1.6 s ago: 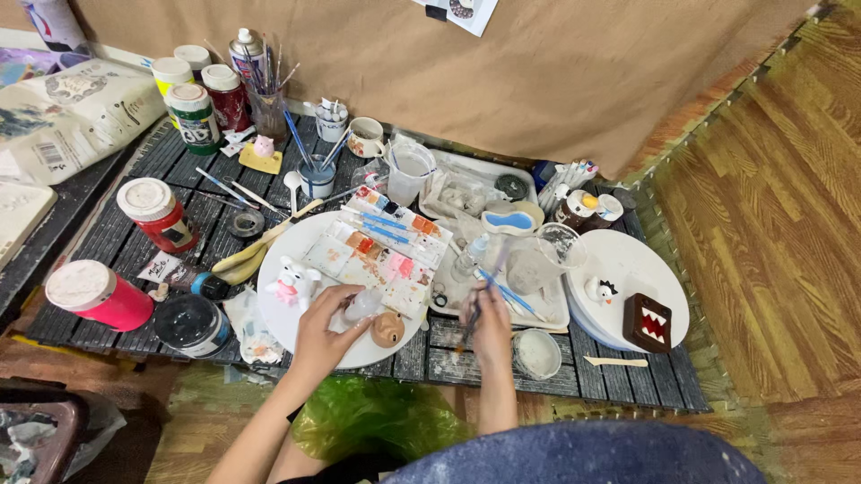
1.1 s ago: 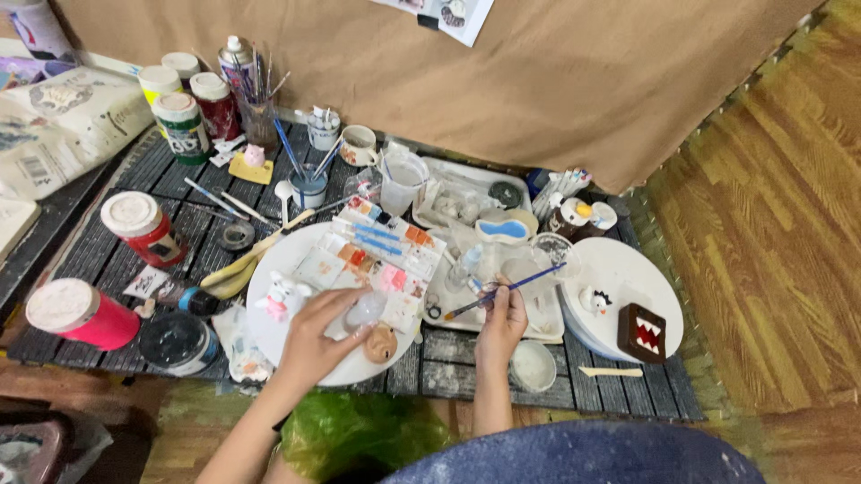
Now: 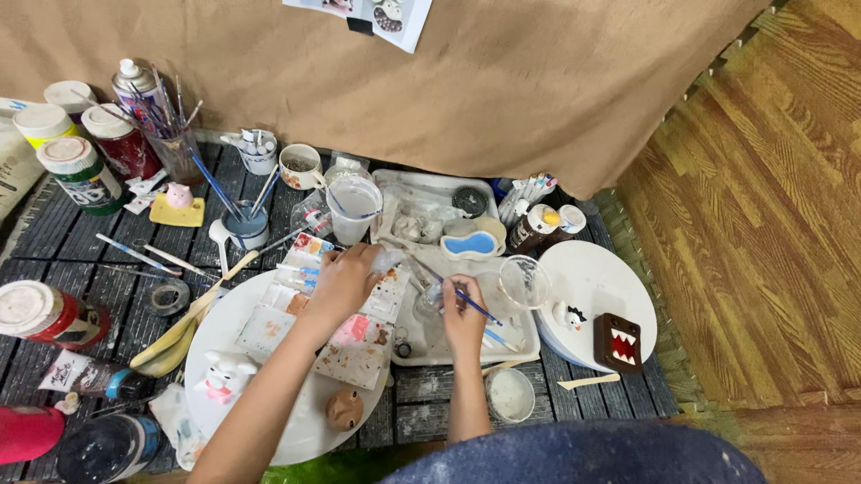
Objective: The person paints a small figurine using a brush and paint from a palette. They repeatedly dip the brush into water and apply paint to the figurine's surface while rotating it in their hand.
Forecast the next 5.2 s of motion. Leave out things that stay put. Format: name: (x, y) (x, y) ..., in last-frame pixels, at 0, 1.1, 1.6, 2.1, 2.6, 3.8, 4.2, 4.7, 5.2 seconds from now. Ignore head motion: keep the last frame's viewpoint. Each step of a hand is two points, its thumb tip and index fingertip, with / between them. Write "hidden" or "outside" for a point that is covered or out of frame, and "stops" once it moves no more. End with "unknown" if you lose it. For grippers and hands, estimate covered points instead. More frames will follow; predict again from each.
blue-handled paintbrush: (455, 290) (448, 346) (451, 358) (468, 338) (455, 328) (449, 319) stops
small clear plastic cup: (386, 261) (291, 394) (322, 369) (361, 297) (377, 286) (389, 274) stops
left hand: (378, 277)/(379, 248) (310, 402)/(289, 372) (330, 385)/(317, 352) (365, 314)/(361, 278) (377, 303)/(374, 271) (384, 296)/(388, 268) stops
right hand: (447, 284)/(448, 283) (445, 348)/(440, 341) (442, 353)/(436, 350) (460, 332)/(454, 319) (452, 325)/(445, 310) (439, 309)/(434, 301) (437, 309)/(432, 303) stops

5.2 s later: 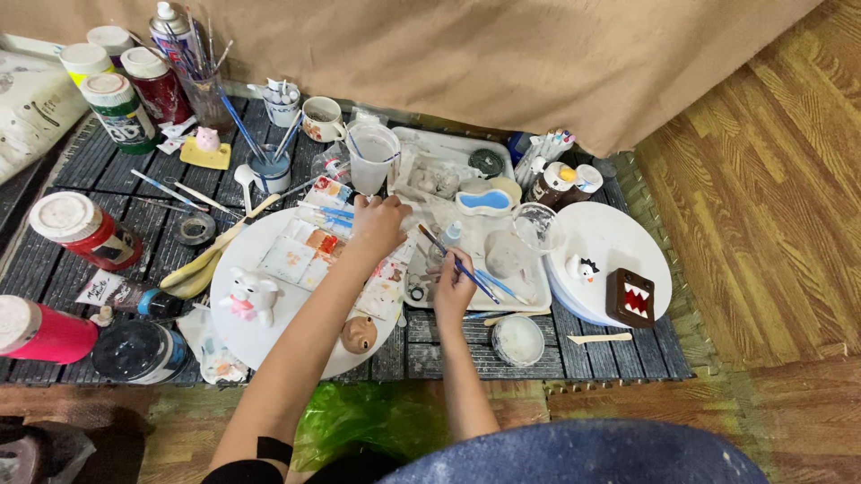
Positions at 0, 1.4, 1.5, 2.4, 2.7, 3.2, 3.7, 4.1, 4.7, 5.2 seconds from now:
small clear plastic cup: (408, 219) (364, 213) (357, 218) (210, 200) (199, 216) hidden hidden hidden hidden hidden
left hand: (400, 238)/(408, 213) (370, 223)/(358, 194) (368, 228)/(357, 199) (227, 211)/(179, 188) (213, 225)/(169, 197) (196, 229)/(157, 199) (205, 222)/(175, 197) (210, 227)/(176, 198) (209, 214)/(190, 194) (217, 201)/(194, 179)

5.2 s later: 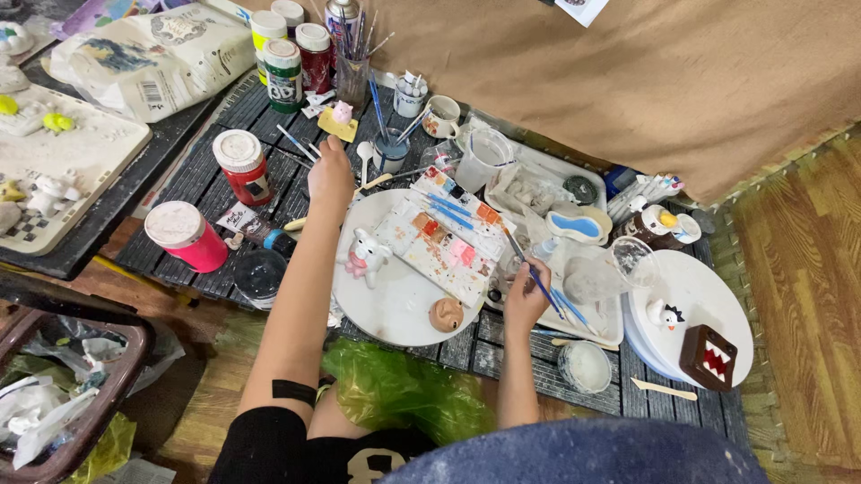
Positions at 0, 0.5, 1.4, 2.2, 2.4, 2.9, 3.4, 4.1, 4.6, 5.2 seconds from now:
blue-handled paintbrush: (533, 272) (536, 272) (537, 274) (503, 299) (501, 302) (504, 297) (507, 297) (517, 301) (514, 320) (473, 313)
small clear plastic cup: hidden hidden hidden (357, 147) (363, 167) (396, 284) (399, 303) (396, 307) (406, 311) (413, 320)
small black paint pot: (495, 294) (495, 294) (495, 294) hidden hidden hidden (493, 296) (498, 300) (478, 299) (434, 304)
left hand: (343, 169)/(333, 146) (349, 165)/(341, 148) (352, 158)/(345, 143) (359, 151)/(344, 119) (377, 181)/(353, 146) (410, 302)/(391, 266) (411, 317)/(392, 283) (408, 319)/(390, 284) (418, 322)/(404, 284) (417, 336)/(410, 304)
right hand: (524, 266)/(527, 261) (527, 264)/(531, 260) (527, 265)/(531, 260) (499, 315)/(496, 299) (502, 316)/(497, 298) (503, 310)/(498, 299) (500, 306)/(500, 297) (498, 306)/(513, 305) (479, 311)/(503, 314) (434, 317)/(464, 322)

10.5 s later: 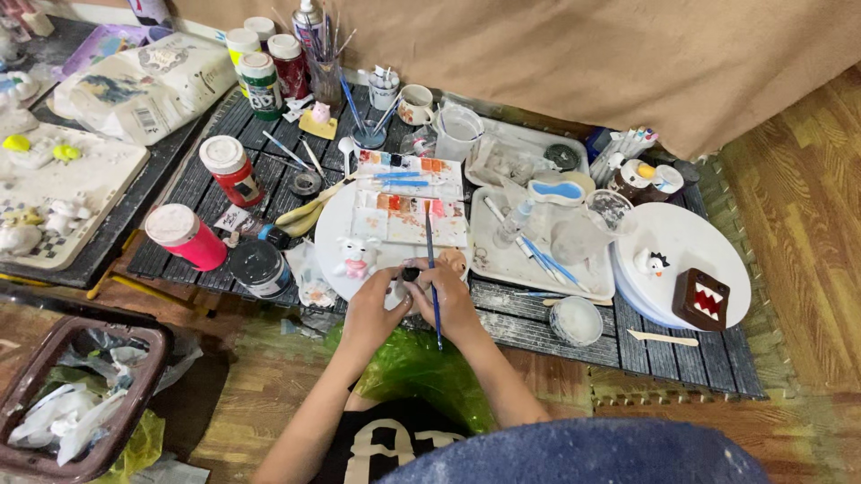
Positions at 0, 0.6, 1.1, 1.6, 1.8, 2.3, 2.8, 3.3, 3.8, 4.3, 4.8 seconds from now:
blue-handled paintbrush: (433, 276) (434, 274) (434, 274) (436, 274) (435, 276) (435, 272) (436, 272) (438, 274) (442, 267) (458, 249) (469, 242)
small clear plastic cup: (397, 290) (399, 291) (396, 291) (394, 293) (395, 292) (397, 289) (397, 289) (400, 290) (402, 283) (418, 274) (426, 262)
small black paint pot: (410, 274) (411, 274) (409, 274) (409, 273) (410, 273) (412, 273) (413, 273) (415, 273) (417, 267) (435, 254) (442, 244)
left hand: (410, 298)/(400, 268) (409, 298)/(400, 268) (408, 297)/(397, 269) (408, 298)/(398, 269) (407, 298)/(398, 268) (408, 295)/(400, 267) (411, 295)/(401, 269) (414, 296)/(405, 265) (416, 289)/(409, 258) (429, 281)/(423, 247) (437, 271)/(431, 237)
right hand: (407, 286)/(423, 282) (406, 284)/(426, 281) (405, 285)/(424, 279) (405, 283)/(426, 278) (405, 284)/(425, 277) (408, 283)/(426, 276) (408, 284)/(426, 278) (411, 285)/(430, 280) (414, 279)/(433, 275) (425, 262)/(444, 246) (440, 256)/(452, 239)

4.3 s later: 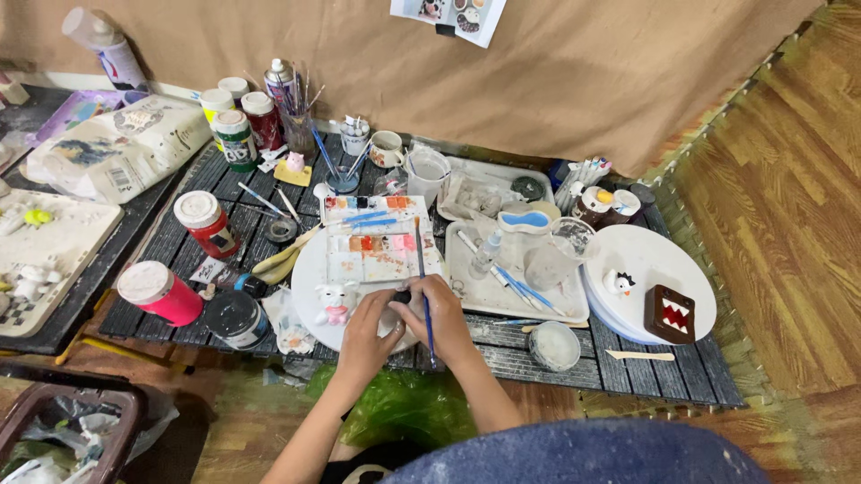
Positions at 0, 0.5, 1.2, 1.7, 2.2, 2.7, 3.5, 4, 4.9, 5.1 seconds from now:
blue-handled paintbrush: (424, 290) (435, 283) (437, 287) (443, 289) (444, 288) (444, 286) (453, 256) (446, 246) (440, 239) (437, 247)
small clear plastic cup: (389, 319) (395, 305) (397, 309) (401, 312) (402, 311) (403, 296) (403, 263) (401, 260) stops
small black paint pot: (402, 297) (408, 287) (411, 290) (417, 291) (417, 293) (418, 275) (417, 244) (416, 246) (415, 243) (425, 241)
left hand: (400, 324)/(391, 291) (407, 314)/(398, 281) (408, 318)/(401, 286) (412, 319)/(405, 286) (413, 320)/(405, 286) (413, 304)/(407, 271) (412, 273)/(406, 239) (408, 271)/(401, 241) stops
right hand: (393, 306)/(410, 289) (408, 299)/(418, 281) (410, 301)/(420, 283) (416, 302)/(424, 284) (417, 302)/(428, 284) (413, 283)/(430, 270) (422, 253)/(444, 247) (413, 254)/(440, 242) (410, 248)/(435, 238) (410, 240)/(429, 235)

